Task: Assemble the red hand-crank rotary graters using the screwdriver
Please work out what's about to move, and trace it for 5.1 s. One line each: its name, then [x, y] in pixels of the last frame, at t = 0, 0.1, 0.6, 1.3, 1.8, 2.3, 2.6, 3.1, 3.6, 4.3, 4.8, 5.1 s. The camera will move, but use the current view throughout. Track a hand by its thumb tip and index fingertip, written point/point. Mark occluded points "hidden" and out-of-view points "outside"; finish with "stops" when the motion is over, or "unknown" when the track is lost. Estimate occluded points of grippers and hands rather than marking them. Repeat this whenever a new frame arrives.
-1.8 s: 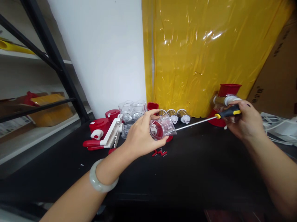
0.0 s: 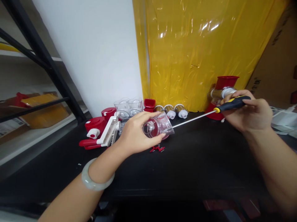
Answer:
black and yellow screwdriver: [217, 110] [219, 110] [214, 114] [207, 115] [203, 117] [203, 116] [202, 116] [202, 117] [202, 115] [209, 107] [200, 113] [198, 119]
clear plastic grater housing: [158, 126] [158, 127] [158, 137] [155, 137] [154, 137] [154, 137] [154, 137] [155, 137] [155, 137] [153, 131] [149, 118] [146, 118]
left hand: [163, 134]/[163, 115] [163, 135]/[163, 115] [165, 140]/[165, 123] [163, 139]/[162, 124] [163, 138]/[161, 125] [162, 135]/[160, 125] [161, 132]/[160, 125] [161, 131]/[161, 125] [162, 131]/[161, 125] [150, 115]/[151, 110] [137, 105]/[142, 101] [134, 102]/[144, 105]
right hand: [243, 100]/[238, 97] [253, 97]/[239, 97] [235, 102]/[231, 99] [228, 99]/[220, 105] [216, 106]/[215, 107] [220, 103]/[216, 106] [213, 105]/[213, 106] [211, 104]/[210, 109] [213, 106]/[214, 106] [228, 102]/[228, 102] [214, 106]/[214, 106] [210, 113]/[211, 114]

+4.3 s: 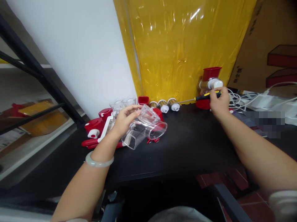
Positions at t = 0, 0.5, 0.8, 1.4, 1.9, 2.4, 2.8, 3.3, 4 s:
black and yellow screwdriver: [196, 99] [188, 105] [188, 110] [185, 121] stops
clear plastic grater housing: [146, 125] [141, 115] [139, 114] [141, 110] [138, 95] [150, 101] [150, 105] stops
red grater base with white knob: [157, 115] [157, 115] [157, 115] [157, 115] [157, 115] [152, 123] stops
left hand: [141, 112]/[143, 107] [129, 103]/[134, 100] [126, 102]/[136, 103] [128, 103]/[136, 101] [129, 105]/[136, 103] [157, 123]/[144, 102] [156, 123]/[143, 104] [156, 122]/[144, 105] [156, 122]/[147, 106]
right hand: [211, 92]/[211, 92] [200, 97]/[200, 97] [197, 104]/[199, 105] [167, 133]/[159, 113] [141, 90]/[135, 75] [147, 87]/[144, 80] [146, 92]/[142, 85] [146, 92]/[144, 85] [143, 89]/[147, 89]

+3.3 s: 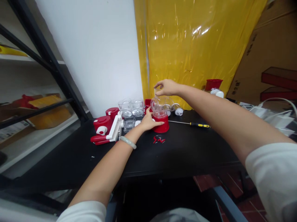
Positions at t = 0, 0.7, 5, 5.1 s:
metal grater drum: [177, 110] [177, 110] [177, 108] [179, 103]
left hand: [163, 124]/[151, 107] [163, 124]/[154, 108] [160, 119]/[154, 115] [160, 120]/[153, 115]
right hand: [157, 95]/[154, 89] [155, 92]/[157, 92] [174, 104]/[179, 104] [177, 100]/[182, 100]

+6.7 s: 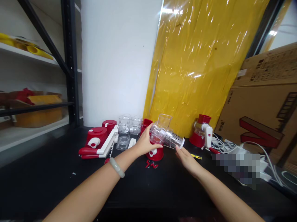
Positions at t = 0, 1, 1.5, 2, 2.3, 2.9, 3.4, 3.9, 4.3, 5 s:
clear plastic grater housing: [161, 133] [163, 131] [163, 131] [163, 132] [163, 131] [163, 130] [162, 129] [162, 129] [163, 129] [170, 128]
metal grater drum: [173, 139] [164, 134] [164, 134] [164, 134] [165, 134] [163, 132] [161, 131] [162, 131] [162, 131] [169, 130]
white crank with red grip: [132, 144] [132, 144] [132, 144] [132, 144] [132, 144] [132, 144] [132, 144] [132, 144] [128, 157] [147, 137]
left hand: [162, 147]/[153, 123] [161, 143]/[155, 124] [161, 143]/[155, 124] [161, 143]/[156, 124] [161, 143]/[156, 124] [156, 138]/[154, 124] [148, 129]/[150, 126] [143, 129]/[145, 126] [140, 146]/[133, 143] [148, 134]/[145, 132]
right hand: [175, 146]/[171, 142] [175, 136]/[171, 135] [174, 131]/[171, 132] [175, 130]/[172, 130] [175, 130]/[172, 130] [174, 128]/[170, 130] [167, 134]/[165, 130] [164, 141]/[163, 134] [166, 138]/[165, 130] [176, 134]/[173, 129]

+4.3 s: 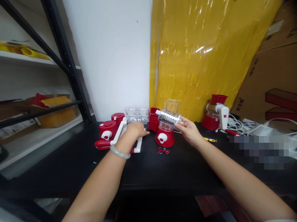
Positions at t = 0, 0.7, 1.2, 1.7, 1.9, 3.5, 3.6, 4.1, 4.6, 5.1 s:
clear plastic grater housing: [170, 115] [177, 113] [179, 113] [179, 113] [178, 114] [177, 115] [177, 115] [177, 115] [175, 115] [181, 110]
metal grater drum: [169, 117] [178, 115] [181, 115] [181, 116] [181, 116] [196, 125] [195, 125] [202, 127] stops
red grater base with white knob: [164, 138] [164, 138] [164, 138] [164, 138] [164, 138] [164, 138] [164, 138] [167, 138] [172, 138] [175, 136]
white crank with red grip: [138, 145] [156, 124] [162, 116] [161, 118] [161, 118] [146, 146] [131, 146] stops
left hand: [148, 133]/[142, 132] [155, 121]/[152, 120] [158, 121]/[155, 110] [158, 122]/[157, 109] [159, 121]/[157, 109] [153, 136]/[156, 127] [158, 133]/[160, 124] [173, 133]/[165, 127] [173, 132]/[164, 134] [174, 133]/[165, 129]
right hand: [174, 124]/[173, 116] [185, 119]/[182, 114] [186, 118]/[183, 114] [185, 119]/[183, 114] [185, 119]/[183, 114] [206, 116]/[201, 121] [203, 118]/[200, 122] [195, 111]/[195, 109] [172, 108]/[181, 98] [185, 102]/[189, 97]

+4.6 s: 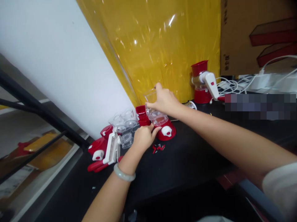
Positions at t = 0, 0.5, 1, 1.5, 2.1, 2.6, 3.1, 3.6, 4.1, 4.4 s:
black and yellow screwdriver: [199, 119] [199, 119] [199, 119] [199, 119] [199, 119] [199, 119] [199, 119] [199, 119] [199, 119] [185, 127]
clear plastic grater housing: [155, 109] [160, 101] [177, 104] [186, 123] [187, 124] [176, 123] [174, 122] stops
red grater base with white knob: [166, 131] [162, 131] [150, 138] stops
white crank with red grip: [121, 159] [121, 159] [121, 159] hidden hidden [136, 154] [134, 156] [128, 162] hidden hidden
left hand: [160, 128]/[154, 131] [159, 129]/[152, 126] [168, 137]/[148, 108] [179, 145]/[179, 114] [176, 130]/[177, 108] [148, 138]/[148, 135] [137, 145]/[141, 136] [129, 152]/[133, 140] [153, 144]/[155, 144] [155, 146]/[155, 146]
right hand: [147, 104]/[152, 89] [158, 91]/[162, 83] [184, 86]/[170, 92] [207, 121]/[191, 106] [183, 143]/[192, 111] [171, 135]/[180, 112] [168, 131]/[174, 112] [185, 108]/[185, 100] [189, 105]/[189, 106] [194, 117]/[196, 115]

